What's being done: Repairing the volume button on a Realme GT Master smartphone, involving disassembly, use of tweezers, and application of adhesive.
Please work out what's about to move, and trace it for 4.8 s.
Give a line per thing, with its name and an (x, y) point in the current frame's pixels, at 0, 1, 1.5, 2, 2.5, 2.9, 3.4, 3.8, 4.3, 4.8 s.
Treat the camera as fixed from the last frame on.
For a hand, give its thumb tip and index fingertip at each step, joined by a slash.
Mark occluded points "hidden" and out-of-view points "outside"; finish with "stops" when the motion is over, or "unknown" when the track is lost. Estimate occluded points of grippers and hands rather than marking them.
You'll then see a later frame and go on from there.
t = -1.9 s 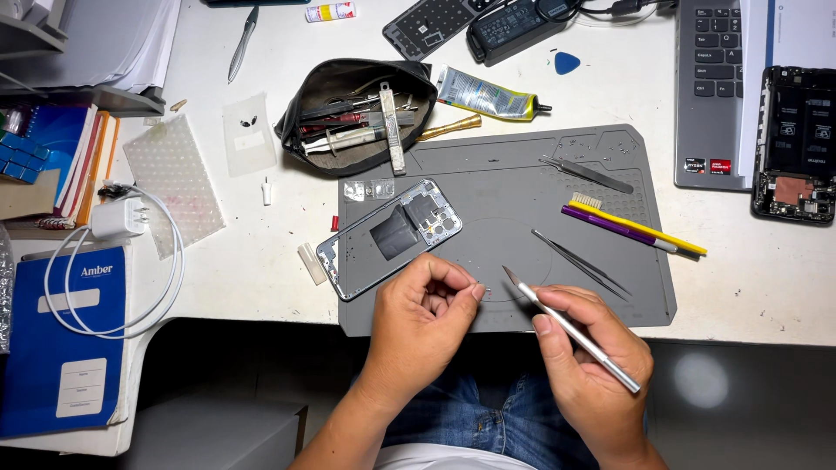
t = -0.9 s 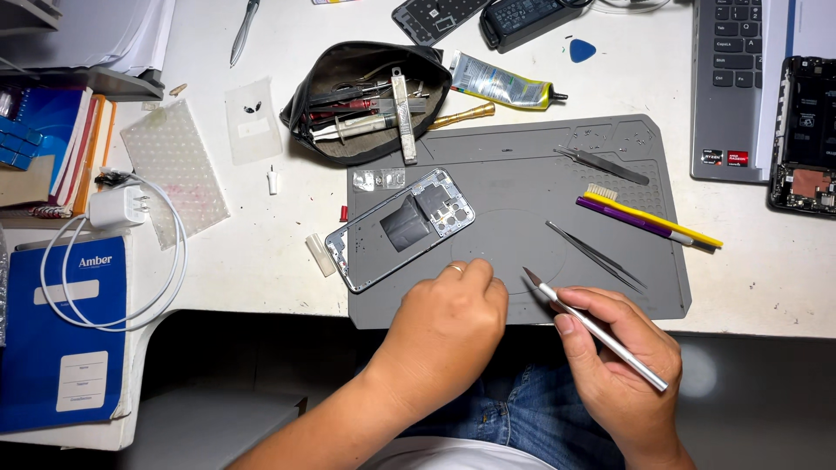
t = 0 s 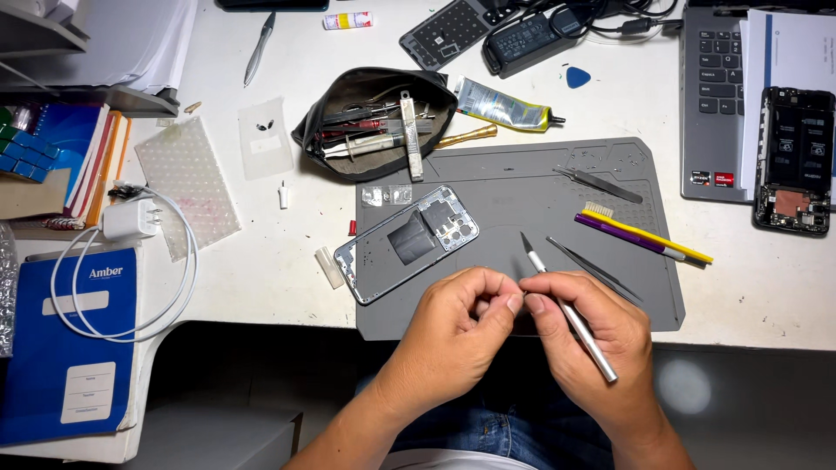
silver craft knife: (570, 311) (547, 310) (552, 303) (572, 282) (599, 277) (635, 324) (617, 331) (615, 341) (617, 345) (613, 348)
tiny phone volume button: (524, 292) (504, 295) (506, 289) (498, 283) (494, 283) (479, 279) (503, 294) (510, 292) stops
left hand: (516, 299)/(522, 309) (498, 301)/(498, 314) (501, 293)/(497, 312) (496, 284)/(497, 297) (490, 283)/(494, 296) (475, 284)/(477, 292) (499, 297)/(504, 312) (502, 296)/(509, 305) stops
right hand: (534, 298)/(526, 289) (517, 298)/(509, 298) (526, 291)/(518, 293) (543, 266)/(536, 275) (573, 251)/(561, 244) (583, 304)/(584, 272) (554, 323)/(564, 306) (538, 319)/(557, 313) stops

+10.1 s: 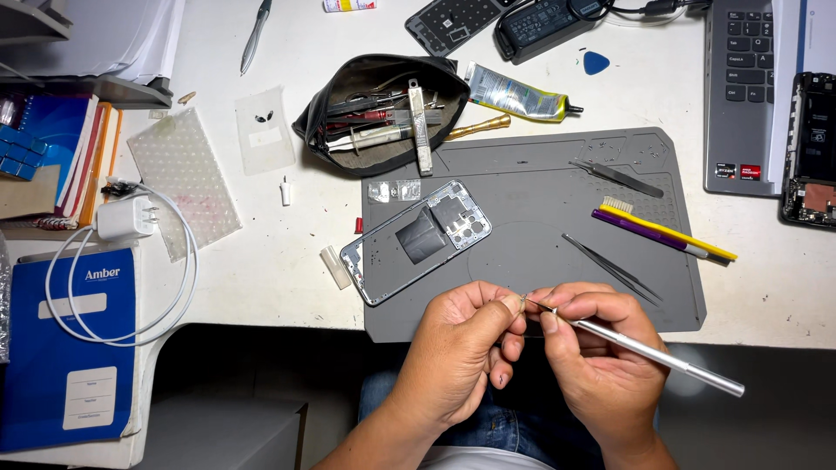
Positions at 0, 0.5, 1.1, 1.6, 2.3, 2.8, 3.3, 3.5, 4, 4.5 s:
silver craft knife: (634, 345) (627, 344) (628, 352) (631, 362) (630, 360) (625, 355) (627, 354) (623, 355) (631, 349) (645, 246)
right hand: (551, 320)/(567, 314) (547, 318)/(562, 314) (546, 325)/(561, 318) (544, 323)/(557, 323) (542, 323)/(557, 321) (542, 322)/(556, 319) (543, 323)/(562, 318) (541, 325)/(560, 320) (554, 314)/(572, 308) (654, 280)/(657, 258)

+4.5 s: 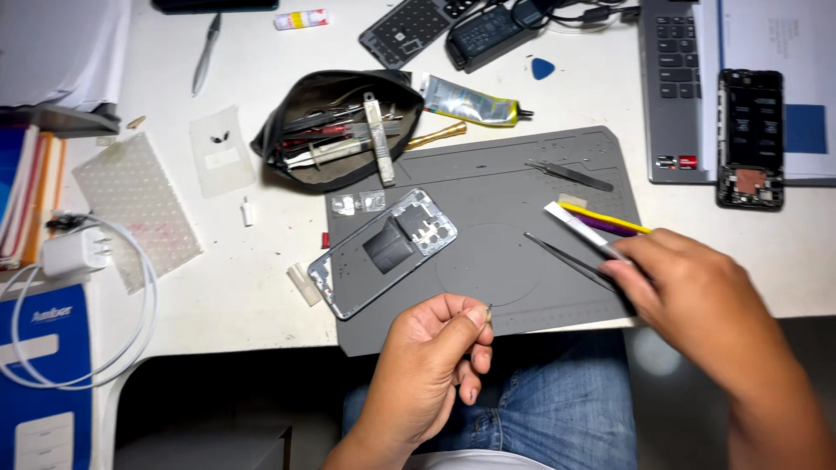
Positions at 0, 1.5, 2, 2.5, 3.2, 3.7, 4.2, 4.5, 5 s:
silver craft knife: (596, 240) (582, 251) stops
straight metal tweezers: (573, 262) (609, 294) (603, 299) (600, 301) (603, 296) (591, 254) (429, 257) (369, 269) (435, 296)
tiny phone volume button: (489, 311) (514, 330) (515, 328) (514, 328) (515, 324) (465, 268) (421, 250) (355, 255) (444, 304)
left hand: (484, 310)/(486, 325) (511, 329)/(515, 345) (513, 327)/(515, 346) (511, 326)/(515, 344) (514, 331)/(518, 347) (461, 274)/(470, 276) (413, 257)/(420, 254) (346, 266)/(358, 255) (435, 311)/(444, 307)
right hand: (610, 270)/(611, 250) (576, 317)/(584, 294) (561, 315)/(578, 300) (558, 314)/(572, 303) (557, 303)/(575, 296) (560, 269)/(554, 246) (475, 311)/(467, 278) (480, 335)/(461, 321) (458, 344)/(464, 300)

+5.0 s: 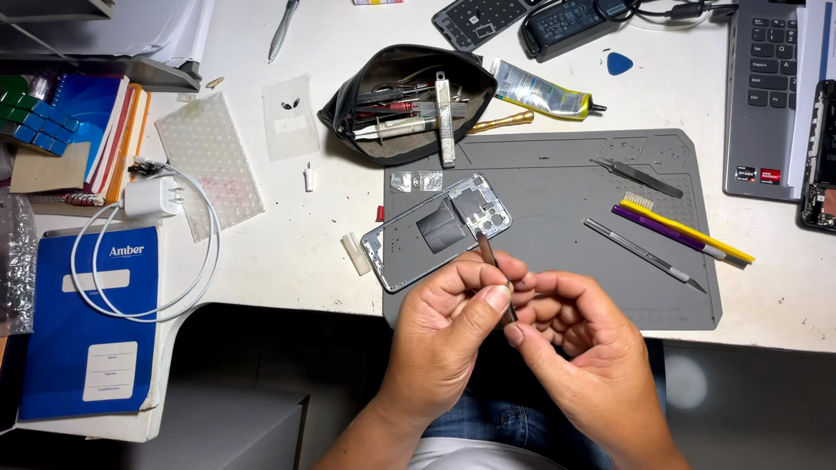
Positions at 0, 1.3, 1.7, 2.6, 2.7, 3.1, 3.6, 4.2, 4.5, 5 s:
straight metal tweezers: (496, 278) (602, 302) (606, 303) (567, 300) (563, 299) (544, 302) (597, 269) (682, 232) (667, 239) (639, 243)
tiny phone volume button: (509, 286) (542, 302) (545, 304) (517, 299) (515, 300) (503, 302) (477, 306) hidden hidden hidden
left hand: (499, 291)/(508, 289) (539, 307)/(553, 320) (525, 295)/(542, 303) (504, 306)/(507, 303) (504, 308)/(505, 302) (488, 305)/(489, 307) (465, 308)/(466, 311) (466, 295)/(468, 299) stops
right hand: (511, 331)/(521, 288) (556, 298)/(544, 298) (562, 298)/(554, 305) (534, 299)/(529, 300) (531, 298)/(526, 299) (516, 302)/(512, 307) (597, 286)/(567, 271) (704, 235)/(666, 236) (636, 250)/(656, 234) (627, 263)/(610, 254)

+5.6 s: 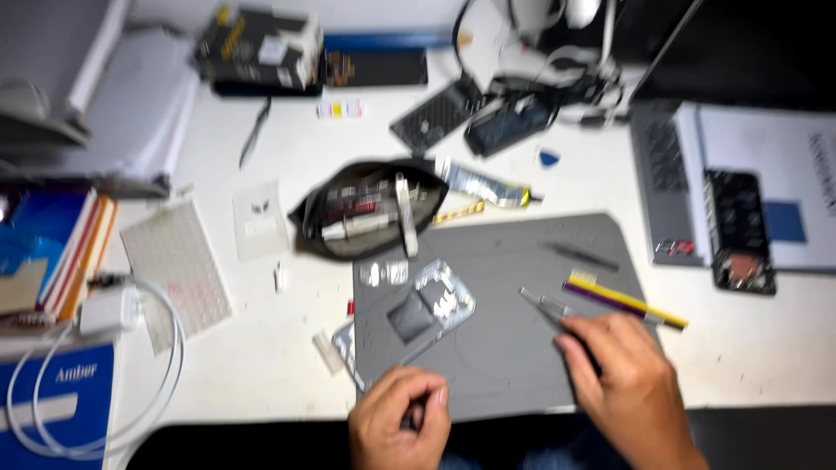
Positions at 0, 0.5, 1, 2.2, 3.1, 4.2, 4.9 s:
yellow T-7000 glue tube: (487, 185) (486, 179) (575, 233) (623, 339) (659, 377) (640, 351) (636, 358)
tiny phone volume button: hidden hidden (471, 385) (510, 402) (532, 387) (544, 394) (546, 408)
left hand: (435, 384)/(445, 393) (441, 379)/(450, 382) (457, 394)/(465, 399) (491, 396)/(495, 408) (516, 386)/(524, 394) (527, 393)/(529, 403) (536, 402)/(535, 418)
right hand: (562, 340)/(565, 322) (517, 201)/(513, 189) (579, 288)/(580, 236) (621, 348)/(583, 329) (597, 362)/(588, 345) (590, 359)/(569, 358) (580, 363)/(561, 374)

